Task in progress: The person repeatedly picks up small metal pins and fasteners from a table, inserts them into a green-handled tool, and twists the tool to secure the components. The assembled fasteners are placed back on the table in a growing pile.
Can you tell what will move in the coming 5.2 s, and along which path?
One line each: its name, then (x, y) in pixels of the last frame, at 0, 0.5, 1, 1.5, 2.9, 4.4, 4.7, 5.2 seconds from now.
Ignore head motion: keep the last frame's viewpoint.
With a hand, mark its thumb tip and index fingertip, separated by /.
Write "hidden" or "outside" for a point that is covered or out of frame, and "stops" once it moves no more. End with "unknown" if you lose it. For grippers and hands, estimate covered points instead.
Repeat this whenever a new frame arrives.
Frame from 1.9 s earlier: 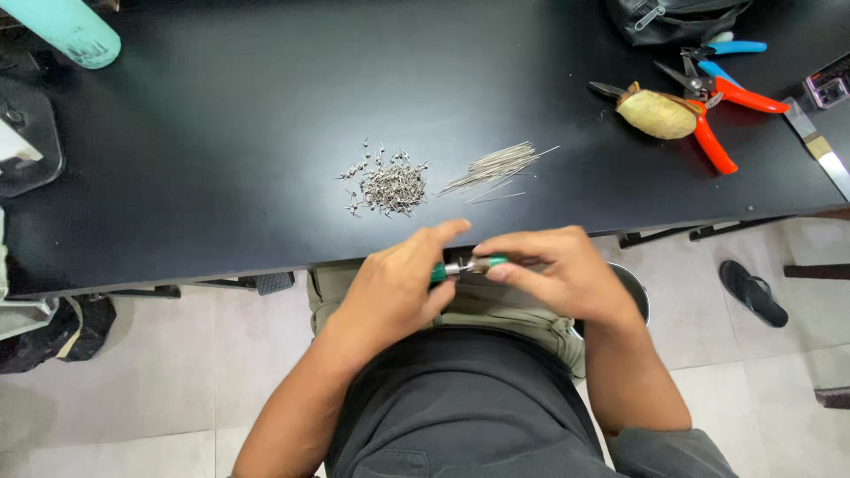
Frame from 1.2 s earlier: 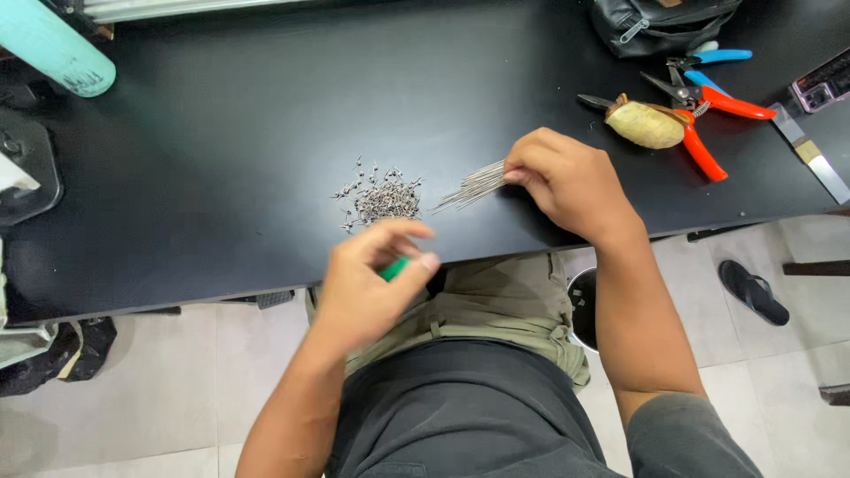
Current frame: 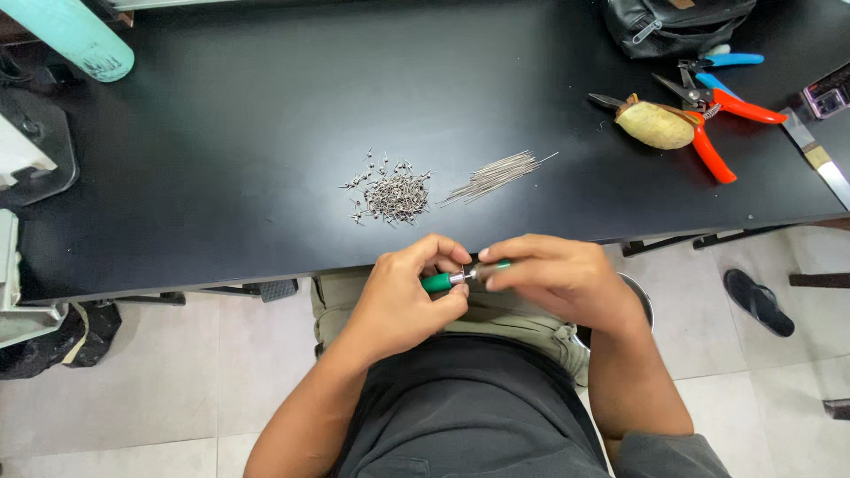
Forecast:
green-handled tool with thin metal tip: (444, 281) (458, 289) (452, 284) (447, 285) (462, 298) (457, 294) (447, 289) (459, 288)
green-handled twisting socket tool: (491, 270) (492, 285) (485, 278) (486, 277) hidden (495, 287) (489, 283) (487, 284)
thin metal pin: (466, 270) (467, 265) (464, 290) (464, 285) hidden hidden hidden hidden
thin metal pin: hidden hidden hidden hidden (494, 265) (477, 289) (464, 269) (470, 287)
left hand: (460, 290)/(463, 264) (454, 291)/(472, 275) (451, 285)/(455, 281) (450, 288)/(472, 260) (467, 301)/(486, 276) (464, 302)/(476, 279) (450, 284)/(471, 253) (450, 287)/(468, 276)
right hand: (508, 276)/(496, 288) (497, 258)/(511, 297) (488, 299)/(478, 275) (486, 278)/(482, 274) (501, 247)/(504, 251) (501, 260)/(510, 305) (490, 276)/(481, 279) (488, 269)/(496, 308)

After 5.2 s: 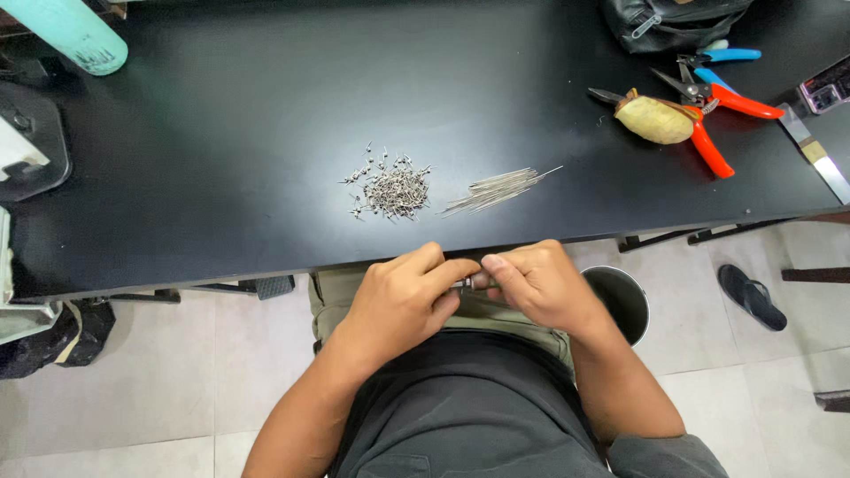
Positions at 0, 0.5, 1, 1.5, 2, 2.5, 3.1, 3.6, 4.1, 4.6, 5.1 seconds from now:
green-handled tool with thin metal tip: (458, 284) (452, 282) (361, 204) (447, 291) (456, 297) (447, 282) (455, 286) (453, 286) (460, 285) (444, 283) (364, 228)
green-handled twisting socket tool: (486, 280) (487, 279) hidden hidden hidden (514, 269) (493, 280) (487, 282) (488, 282) (499, 273) (507, 261)
thin metal pin: hidden hidden hidden (499, 240) (486, 280) (464, 255) (475, 276) (469, 281) (471, 284) (465, 279) hidden
left hand: (449, 283)/(468, 272) (451, 282)/(469, 250) (393, 199)/(371, 173) (473, 294)/(489, 273) (474, 305)/(491, 284) (465, 291)/(467, 267) (462, 291)/(466, 266) (451, 281)/(481, 255) (450, 284)/(463, 278) (455, 301)/(462, 218) (404, 210)/(364, 166)
right hand: (487, 265)/(496, 304) (488, 264)/(491, 301) (535, 192)/(526, 171) (514, 217)/(518, 220) (503, 258)/(496, 256) (507, 278)/(508, 267) (502, 262)/(510, 298) (494, 268)/(498, 302) (491, 261)/(482, 280) (503, 280)/(489, 266) (514, 187)/(517, 186)

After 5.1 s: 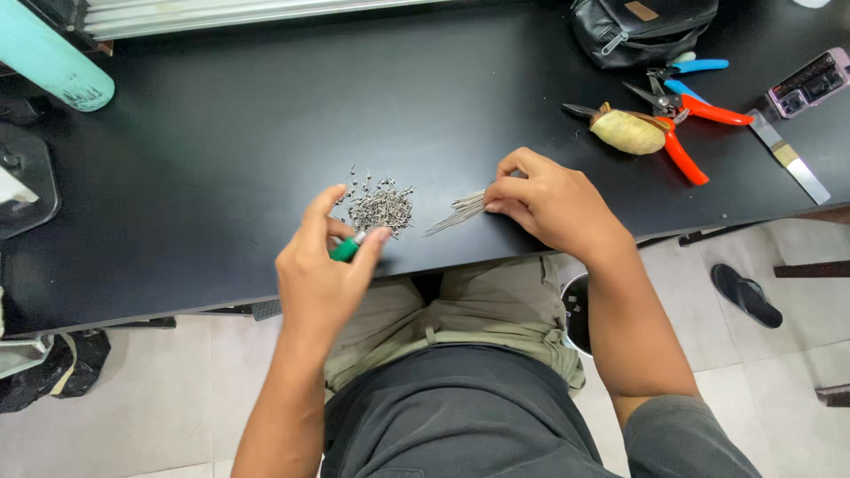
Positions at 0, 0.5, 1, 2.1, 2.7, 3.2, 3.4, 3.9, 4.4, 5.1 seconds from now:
green-handled tool with thin metal tip: (347, 250) (420, 303) (430, 308) (447, 299) (436, 306) (442, 305) (427, 295) (336, 253) (421, 296) (425, 293)
green-handled twisting socket tool: (488, 275) (495, 263) (501, 249) (470, 295) (474, 299) (477, 298) (492, 273) hidden hidden (498, 267)
thin metal pin: hidden hidden (460, 280) (458, 298) (454, 291) (464, 300) (446, 287) hidden hidden hidden
left hand: (385, 230)/(344, 190) (449, 302)/(457, 274) (449, 311)/(463, 287) (438, 302)/(452, 290) (445, 304)/(463, 267) (443, 305)/(461, 270) (444, 315)/(445, 238) (369, 231)/(339, 206) (450, 294)/(457, 269) (448, 300)/(451, 272)
right hand: (493, 203)/(496, 201) (498, 216)/(497, 226) (497, 262)/(473, 242) (472, 273)/(477, 296) (477, 291)/(469, 292) (479, 280)/(489, 319) (494, 279)/(478, 264) (483, 211)/(485, 205) (486, 200)/(485, 209) (496, 278)/(479, 249)

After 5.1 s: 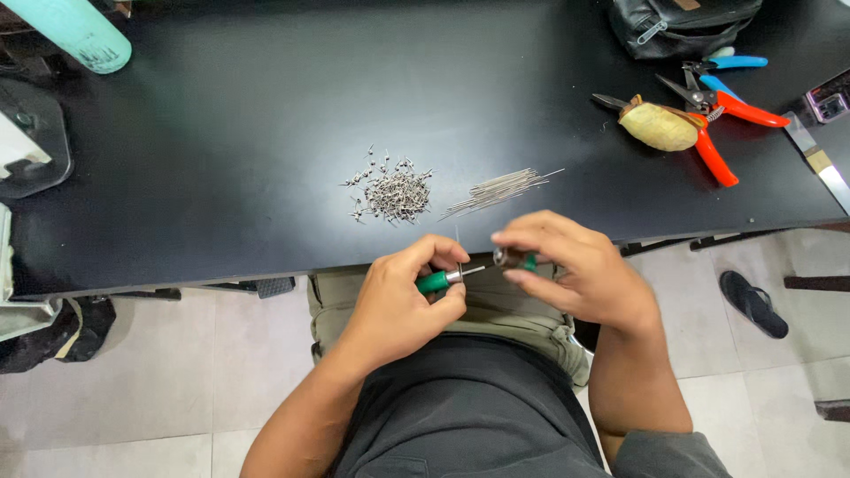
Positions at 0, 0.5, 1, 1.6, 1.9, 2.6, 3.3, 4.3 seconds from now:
green-handled tool with thin metal tip: (437, 281) (440, 295) (452, 288) (456, 287) (446, 287) (378, 218) (401, 261) (458, 302)
green-handled twisting socket tool: (515, 259) (482, 289) (480, 281) (486, 286) (483, 280) hidden hidden hidden
thin metal pin: (458, 250) (466, 274) (461, 290) (471, 285) (466, 281) hidden hidden hidden
left hand: (461, 289)/(465, 261) (458, 302)/(464, 278) (445, 282)/(451, 284) (452, 287)/(475, 265) (449, 286)/(473, 260) (414, 211)/(388, 174) (437, 254)/(428, 220) (480, 307)/(500, 289)
right hand: (512, 270)/(496, 239) (499, 293)/(495, 311) (485, 297)/(477, 286) (489, 266)/(488, 298) (485, 273)/(480, 280) (595, 172)/(590, 152) (534, 179)/(544, 181) (512, 250)/(516, 259)

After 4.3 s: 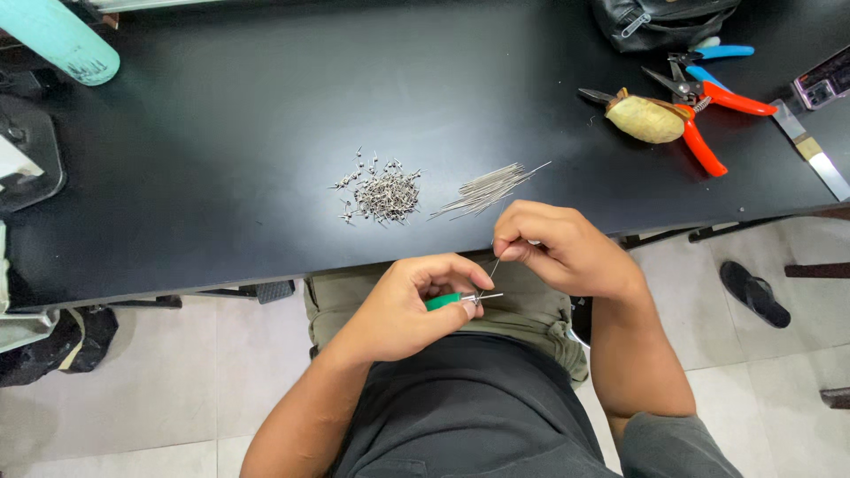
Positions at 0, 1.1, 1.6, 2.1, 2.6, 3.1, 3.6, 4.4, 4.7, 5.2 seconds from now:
green-handled tool with thin metal tip: (448, 301) (448, 294) (444, 290) (453, 297) (433, 287) (356, 246) (417, 277) (443, 298) (437, 284) (442, 296)
green-handled twisting socket tool: hidden (489, 287) (479, 286) (482, 292) (502, 270) hidden hidden hidden (510, 268) (487, 289)
thin metal pin: (493, 271) (466, 268) (458, 281) (464, 298) (454, 282) hidden hidden hidden hidden hidden
thin metal pin: hidden hidden hidden hidden hidden hidden hidden (481, 270) (459, 262) (468, 305)
left hand: (470, 306)/(489, 288) (458, 296)/(463, 274) (443, 286)/(471, 256) (446, 297)/(459, 287) (454, 306)/(455, 234) (396, 226)/(379, 202) (440, 271)/(444, 247) (464, 303)/(480, 283) (458, 291)/(464, 264) (459, 306)/(460, 277)
right hand: (500, 248)/(505, 256) (501, 265)/(508, 301) (486, 261)/(490, 295) (489, 270)/(483, 288) (499, 280)/(485, 261) (505, 187)/(508, 188) (510, 175)/(515, 181) (493, 248)/(483, 248) (507, 277)/(496, 263) (489, 294)/(488, 288)

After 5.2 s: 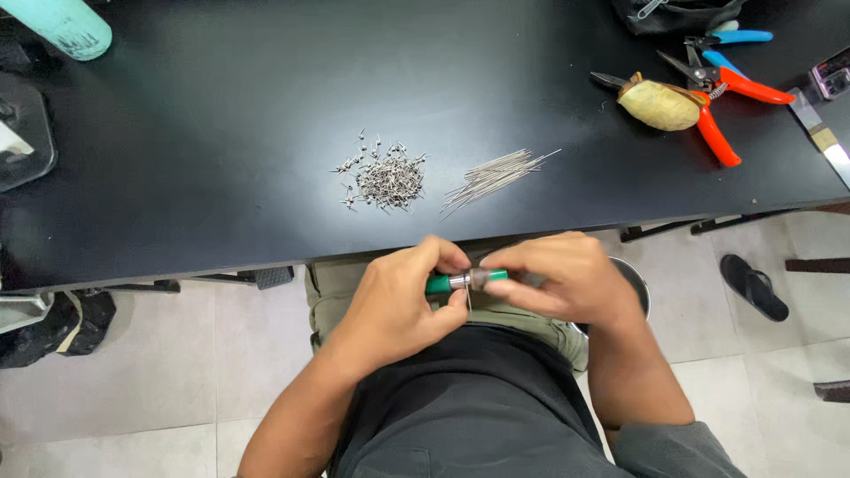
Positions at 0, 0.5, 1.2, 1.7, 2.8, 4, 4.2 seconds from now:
green-handled twisting socket tool: (489, 278) (485, 272) (484, 280) (507, 251) hidden (482, 287) (484, 283)
thin metal pin: (469, 293) (462, 268) (463, 286) (458, 266) hidden hidden hidden
thin metal pin: hidden hidden hidden hidden (491, 271) (466, 314) (463, 283)
left hand: (460, 294)/(462, 265) (448, 277)/(467, 236) (445, 287)/(463, 277) (452, 290)/(459, 221) (477, 291)/(492, 261) (453, 301)/(456, 276) (459, 302)/(469, 265)
right hand: (492, 283)/(490, 277) (489, 272)/(482, 266) (483, 288)/(476, 278) (507, 262)/(488, 240) (497, 252)/(500, 256) (485, 288)/(482, 290) (491, 254)/(501, 301)

